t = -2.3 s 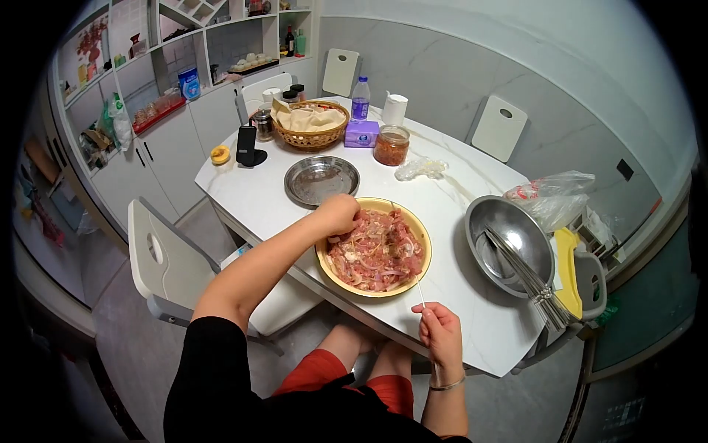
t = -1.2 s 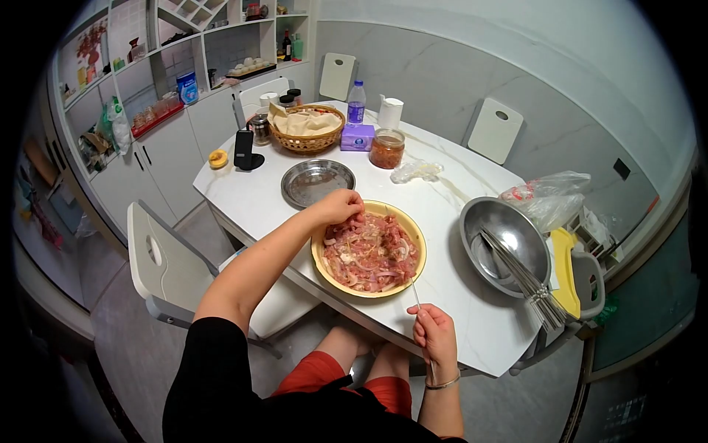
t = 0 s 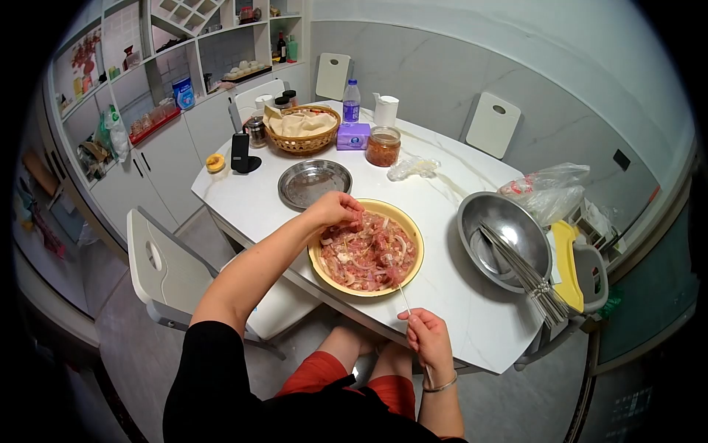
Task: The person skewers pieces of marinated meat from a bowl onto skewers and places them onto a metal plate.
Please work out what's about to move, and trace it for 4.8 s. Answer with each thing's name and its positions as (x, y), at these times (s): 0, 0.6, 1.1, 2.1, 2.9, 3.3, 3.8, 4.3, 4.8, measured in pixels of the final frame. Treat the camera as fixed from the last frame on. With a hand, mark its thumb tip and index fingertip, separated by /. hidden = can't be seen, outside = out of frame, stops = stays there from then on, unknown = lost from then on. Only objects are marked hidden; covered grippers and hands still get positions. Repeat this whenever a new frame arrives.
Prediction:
metal skewer: (399, 285) (394, 285) (390, 285) (388, 284) (386, 282) (385, 283) (401, 268) (395, 268) (393, 269)
piece of marinated meat: (354, 218) (360, 217) (360, 218) (361, 216) (370, 222) (365, 220) (372, 205) (369, 197) (359, 208)
left hand: (357, 218)/(361, 212) (361, 211)/(362, 208) (358, 212)/(359, 208) (360, 207)/(361, 207) (363, 215)/(363, 214) (360, 208)/(358, 208) (367, 212)/(365, 208) (377, 214)/(383, 216) (376, 220)/(382, 226)

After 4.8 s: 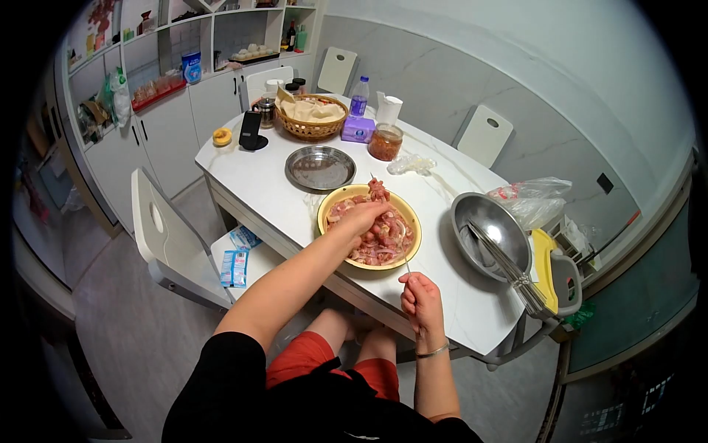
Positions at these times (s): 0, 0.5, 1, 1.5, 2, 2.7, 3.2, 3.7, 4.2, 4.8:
piece of marinated meat: (376, 187) (376, 181) (380, 185) (376, 187) (378, 184) (379, 192) (384, 190) (391, 181) (393, 183) (391, 177)
left hand: (386, 201)/(389, 207) (380, 191)/(386, 194) (376, 195)/(378, 199) (377, 190)/(382, 187) (380, 196)/(384, 193) (378, 186)/(384, 188) (383, 190)/(388, 192) (391, 202)/(394, 203) (394, 212)/(400, 209) (393, 210)/(397, 207)

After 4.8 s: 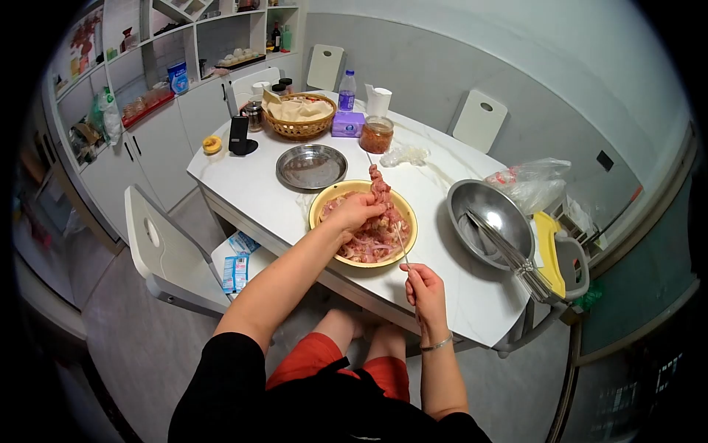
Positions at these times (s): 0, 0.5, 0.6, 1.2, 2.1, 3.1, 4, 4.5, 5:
metal skewer: (396, 229) (401, 231) (401, 231) (407, 208) (290, 182) (279, 181) stops
yellow bowl of marinated meat: (363, 224) (363, 224) (363, 224) (363, 224) (363, 224) (363, 224) (363, 224) (394, 224) (403, 242)
piece of marinated meat: (375, 173) (377, 175) (378, 176) (391, 152) (315, 154) stops
left hand: (384, 205)/(389, 202) (374, 176)/(378, 169) (376, 173)/(381, 167) (359, 170)/(365, 165) (313, 107)/(318, 104) (329, 133)/(334, 129) (333, 199)/(334, 190) (371, 198)/(373, 190) (381, 218)/(383, 206)
right hand: (411, 269)/(400, 269) (418, 275)/(409, 275) (418, 277)/(409, 276) (420, 249)/(411, 248) (278, 188)/(279, 190) (248, 268)/(241, 263) (413, 259)/(405, 263) (430, 249)/(426, 257) (435, 273)/(431, 282)

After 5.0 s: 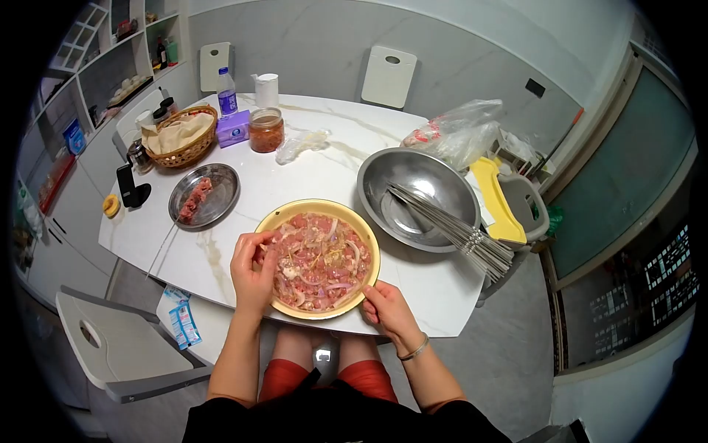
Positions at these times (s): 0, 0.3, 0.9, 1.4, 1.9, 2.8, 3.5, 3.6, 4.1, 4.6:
metal skewer: hidden hidden hidden (397, 218) (372, 298) (355, 315) (344, 319) (343, 323) (336, 328) (337, 328)
left hand: (274, 251)/(271, 236) (272, 251)/(270, 238) (276, 247)/(278, 238) (291, 269)/(293, 262) (313, 280)/(310, 272) (318, 275)/(316, 268) (306, 255)/(311, 252) (303, 254)/(309, 253) (296, 246)/(298, 248) (304, 258)/(304, 248)
right hand: (364, 287)/(362, 298) (438, 232)/(442, 242) (473, 206)/(473, 206) (422, 256)/(412, 257) (374, 327)/(364, 325) (362, 339)/(354, 343) (354, 350)/(346, 349) (353, 357)/(345, 356) (347, 360)/(340, 360) (348, 362)/(341, 361)

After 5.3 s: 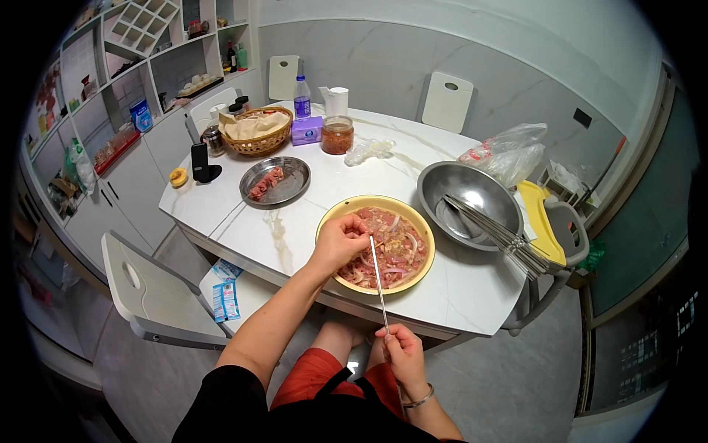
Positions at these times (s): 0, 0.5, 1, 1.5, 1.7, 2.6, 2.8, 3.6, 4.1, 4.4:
metal skewer: (383, 303) (383, 303) (387, 294) (408, 290) (409, 291) (415, 297) (404, 297) (397, 298) (390, 298) (386, 298)
piece of marinated meat: (363, 234) (365, 234) (380, 243) (403, 244) (403, 249) (409, 251) (396, 253) (386, 253) (377, 253) (372, 252)
piece of marinated meat: hidden hidden hidden hidden hidden (380, 240) (368, 240) (361, 234) stops
left hand: (368, 237)/(366, 234) (367, 236)/(366, 234) (374, 248)/(374, 245) (356, 236)/(359, 231) (360, 249)/(363, 245) (381, 237)/(379, 242) (374, 231)/(377, 238) (361, 228)/(368, 221) (361, 231)/(364, 225) (363, 233)/(365, 226)
right hand: (385, 336)/(378, 334) (385, 329)/(377, 330) (389, 323)/(380, 323) (410, 317)/(402, 318) (412, 320)/(403, 321) (417, 323)/(410, 324) (409, 326)/(401, 326) (401, 326)/(395, 326) unknown

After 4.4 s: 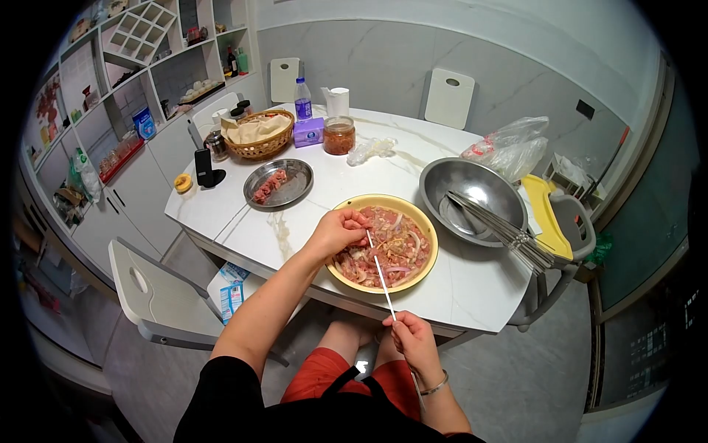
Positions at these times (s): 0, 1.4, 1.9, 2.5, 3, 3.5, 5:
metal skewer: (388, 297) (392, 301) (392, 301) (391, 300) (390, 299) (392, 298) (405, 281)
piece of marinated meat: (374, 251) (377, 254) (377, 254) (376, 254) (376, 253) (380, 252) (395, 235)
piece of marinated meat: (362, 229) (368, 231) (368, 238) (361, 236) (361, 237) (365, 236) (390, 231)
left hand: (364, 232)/(366, 226) (368, 229)/(370, 233) (367, 234)/(369, 236) (368, 222)/(366, 229) (368, 225)/(365, 233) (371, 225)/(369, 233) (385, 235)/(390, 227)

